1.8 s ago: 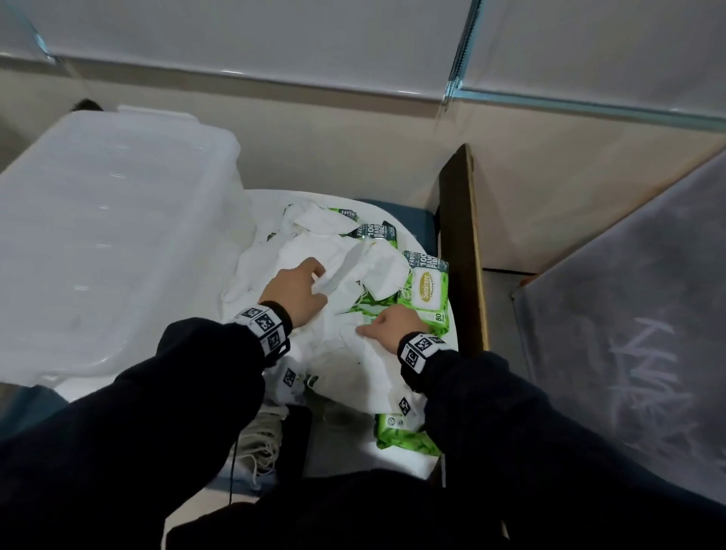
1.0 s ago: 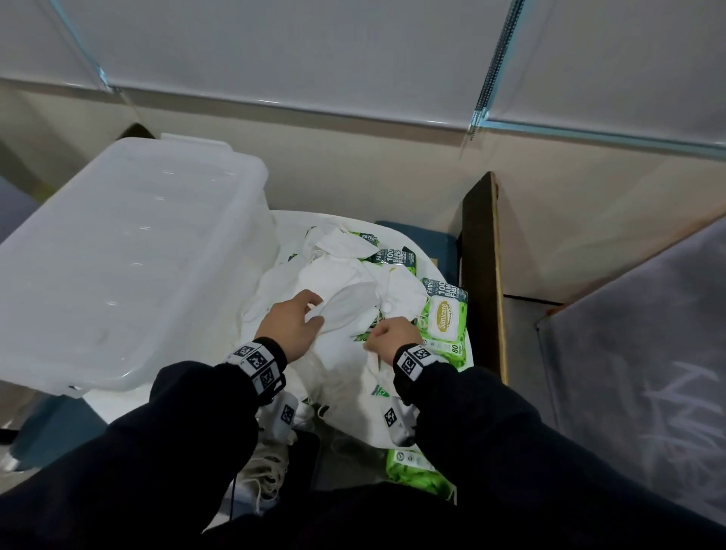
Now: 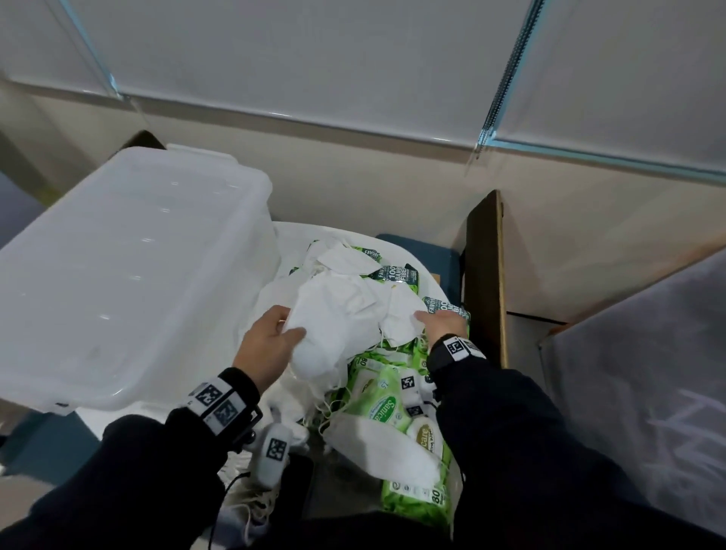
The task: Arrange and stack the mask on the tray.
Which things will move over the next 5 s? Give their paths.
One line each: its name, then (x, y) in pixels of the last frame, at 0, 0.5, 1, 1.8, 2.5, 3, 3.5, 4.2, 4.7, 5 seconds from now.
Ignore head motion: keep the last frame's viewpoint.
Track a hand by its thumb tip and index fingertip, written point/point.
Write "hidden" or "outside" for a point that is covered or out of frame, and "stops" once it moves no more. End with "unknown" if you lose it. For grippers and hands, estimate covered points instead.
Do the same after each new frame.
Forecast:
white folded mask: (318, 335) (388, 381) (390, 380) (362, 367) (249, 433) (213, 467) (202, 478) (166, 516) (168, 530) (173, 525)
white folded mask: (402, 314) (446, 334) (446, 382) (385, 362) (278, 423) (240, 455) (234, 460) (201, 494) (195, 509) (200, 505)
left hand: (300, 328)/(298, 324) (376, 381)/(381, 370) (394, 377)/(391, 371) (357, 346)/(363, 339) (272, 384)/(275, 373) (230, 432)/(243, 417) (223, 432)/(247, 426) (172, 475)/(200, 436) (171, 487)/(184, 472) (168, 491)/(175, 480)
right hand: (414, 314)/(427, 316) (468, 345)/(468, 340) (461, 397)/(460, 393) (406, 366)/(409, 351) (311, 430)/(303, 451) (311, 487)/(303, 510) (232, 486)/(239, 480) (238, 496)/(240, 505) (243, 511)/(253, 508) (245, 505)/(252, 496)

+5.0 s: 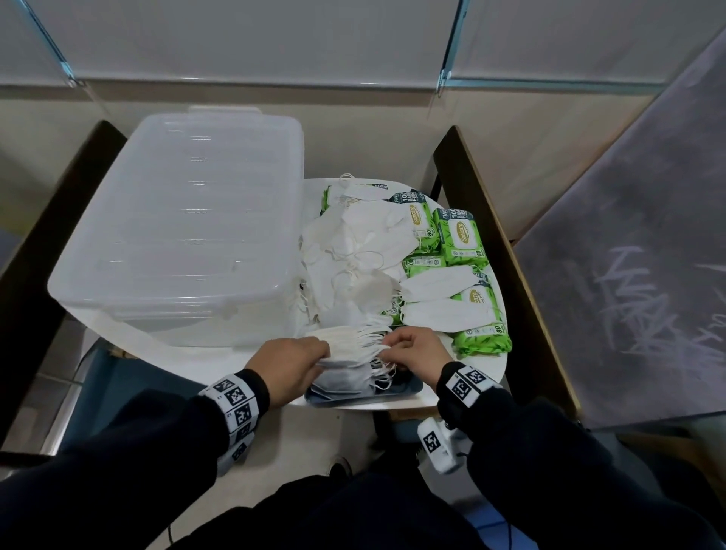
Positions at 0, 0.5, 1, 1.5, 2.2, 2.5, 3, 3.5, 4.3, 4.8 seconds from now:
white folded mask: (365, 193) (365, 193) (365, 193) (365, 193) (365, 193) (365, 193) (365, 193) (365, 193) (379, 200) (407, 214)
left hand: (320, 366)/(319, 360) (324, 385)/(325, 378) (346, 335)/(340, 334) (353, 266)/(320, 256) (372, 242)/(374, 222) (371, 210)/(349, 179) (398, 212)/(402, 202) (369, 197)/(377, 195) (375, 194)/(380, 193) (398, 200)/(399, 197)
right hand: (380, 360)/(384, 351) (388, 376)/(388, 367) (404, 325)/(407, 330) (423, 252)/(419, 255) (419, 239)/(423, 244) (431, 263)/(435, 275) (424, 217)/(425, 221) (426, 250)/(437, 247) (403, 216)/(409, 211) (433, 175)/(409, 194)

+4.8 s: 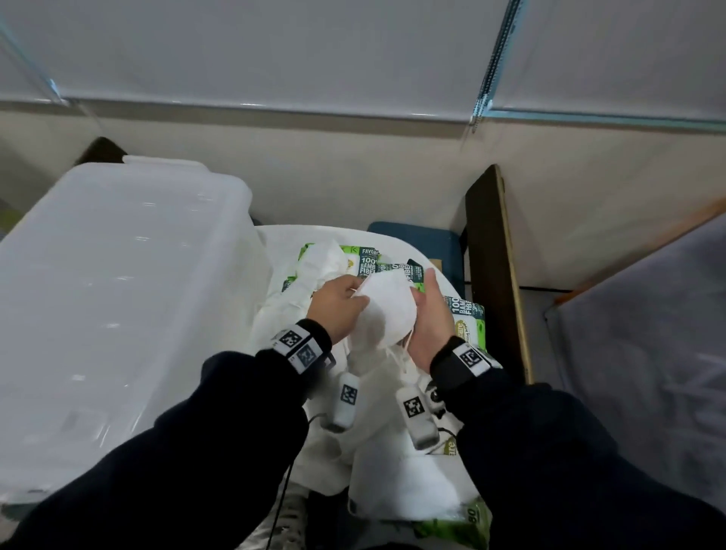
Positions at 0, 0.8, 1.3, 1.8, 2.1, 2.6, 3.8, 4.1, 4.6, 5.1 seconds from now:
white folded mask: (383, 308) (420, 313) (405, 311) (330, 364) (298, 410) (275, 437) (278, 474) (255, 530) (227, 546) outside
white folded mask: (321, 259) (335, 259) (369, 265) (296, 385) (256, 444) (227, 479) (226, 529) outside outside outside
left hand: (364, 300)/(369, 291) (316, 273)/(309, 248) (367, 274)/(364, 260) (303, 383)/(294, 387) (262, 428)/(250, 393) (236, 444)/(243, 431) (241, 485)/(240, 472) (219, 546)/(239, 504) outside/(179, 547) outside/(221, 536)
right hand: (416, 272)/(385, 287) (430, 328)/(426, 324) (419, 320)/(422, 318) (313, 393)/(322, 399) (320, 463)/(319, 473) (281, 482)/(306, 501) (300, 508)/(314, 528) outside outside outside

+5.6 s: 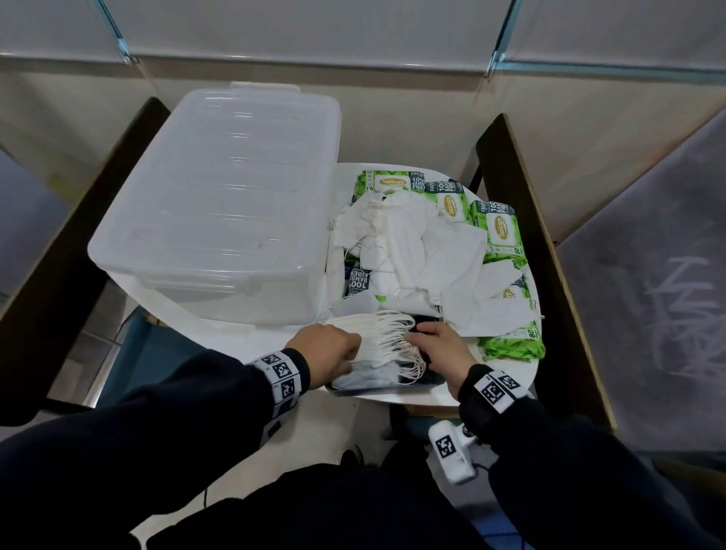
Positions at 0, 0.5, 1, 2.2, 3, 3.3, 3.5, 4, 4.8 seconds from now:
white folded mask: hidden hidden hidden (405, 232) (424, 237) (441, 248) (459, 241) (461, 224) (435, 241)
white folded mask: hidden hidden hidden hidden (420, 202) (410, 204) (389, 192) (406, 141) (428, 241)
stack of white masks: (372, 349) (360, 349) (381, 357) (393, 350) stops
left hand: (348, 365)/(345, 356) (332, 334)/(329, 345) (354, 334)/(346, 340) (399, 248)/(389, 237) (410, 204)/(410, 200) (408, 189)/(394, 205) (390, 198)/(378, 194) (389, 138)/(391, 130) (432, 231)/(425, 199)
right hand: (405, 333)/(413, 326) (377, 314)/(375, 332) (401, 331)/(399, 344) (464, 261)/(458, 263) (443, 215)/(439, 232) (445, 249)/(443, 239) (467, 238)/(463, 237) (475, 223)/(470, 221) (434, 241)/(430, 226)

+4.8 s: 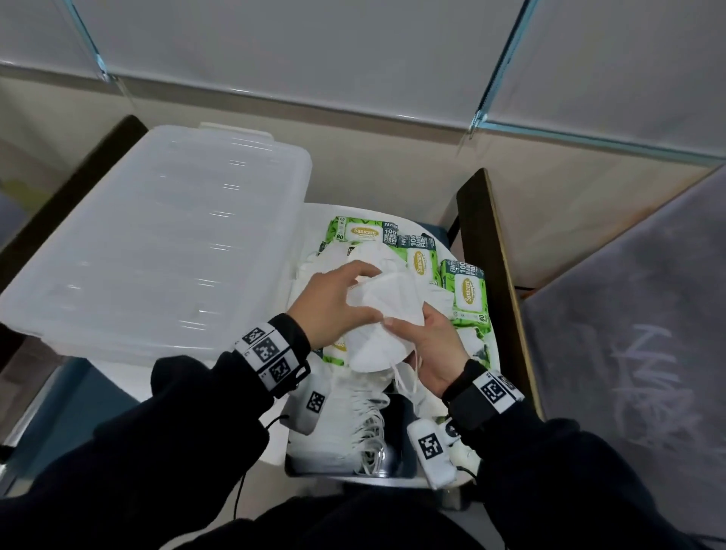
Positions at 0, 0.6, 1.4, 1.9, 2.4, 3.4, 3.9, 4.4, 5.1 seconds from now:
white folded mask: (386, 323) (356, 374) (333, 418) (326, 445) (328, 442) (334, 453) hidden hidden hidden
white folded mask: (379, 323) (351, 375) (327, 421) (321, 451) (324, 447) (330, 458) hidden hidden hidden
left hand: (382, 315)/(379, 278) (332, 360)/(326, 358) (323, 380)/(334, 366) (292, 434)/(288, 429) (297, 427)/(295, 422) (300, 450)/(302, 450) (289, 467)/(279, 440) (299, 429)/(289, 421) (308, 403)/(297, 425)
right hand: (384, 325)/(384, 304) (422, 350)/(426, 373) (360, 425)/(371, 428) (377, 430)/(380, 430) (382, 431)/(382, 426) (367, 437)/(369, 445) (368, 405)/(377, 411) (343, 400)/(352, 407) (333, 412)/(351, 410)

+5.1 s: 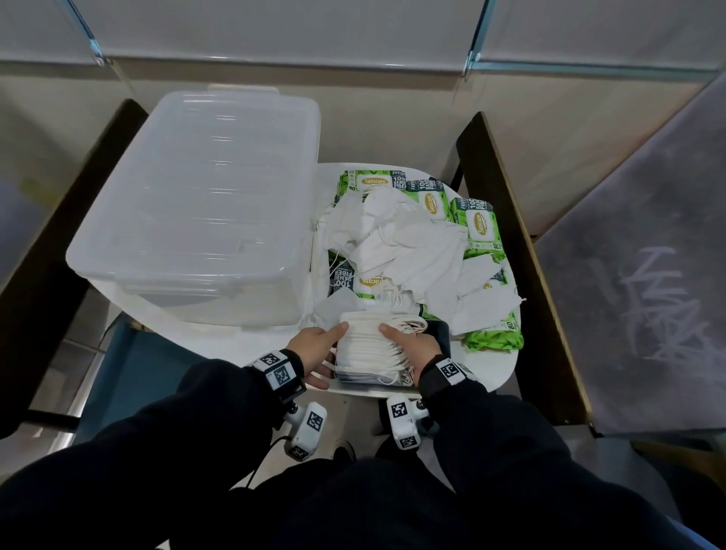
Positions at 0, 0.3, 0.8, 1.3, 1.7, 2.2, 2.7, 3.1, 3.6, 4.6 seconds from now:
white folded mask: hidden hidden hidden hidden (447, 236) (452, 233) (469, 230) (447, 235) (446, 227) (390, 285)
white folded mask: hidden hidden hidden hidden hidden (374, 216) (385, 203) (434, 226) (441, 228) (384, 287)
left hand: (349, 325)/(341, 349) (349, 327)/(338, 346) (356, 310)/(348, 298) (446, 281)/(439, 240) (411, 252)/(411, 234) (373, 217)/(371, 221) (372, 184)/(371, 183) (425, 210)/(425, 209) (431, 219)/(429, 217) (361, 271)/(363, 268)
right hand: (373, 329)/(386, 335) (371, 329)/(384, 330) (396, 322)/(394, 331) (480, 255)/(474, 258) (457, 249)/(454, 251) (457, 230)/(449, 244) (484, 235)/(471, 231) (470, 249)/(463, 239) (478, 235)/(490, 228) (429, 266)/(446, 277)

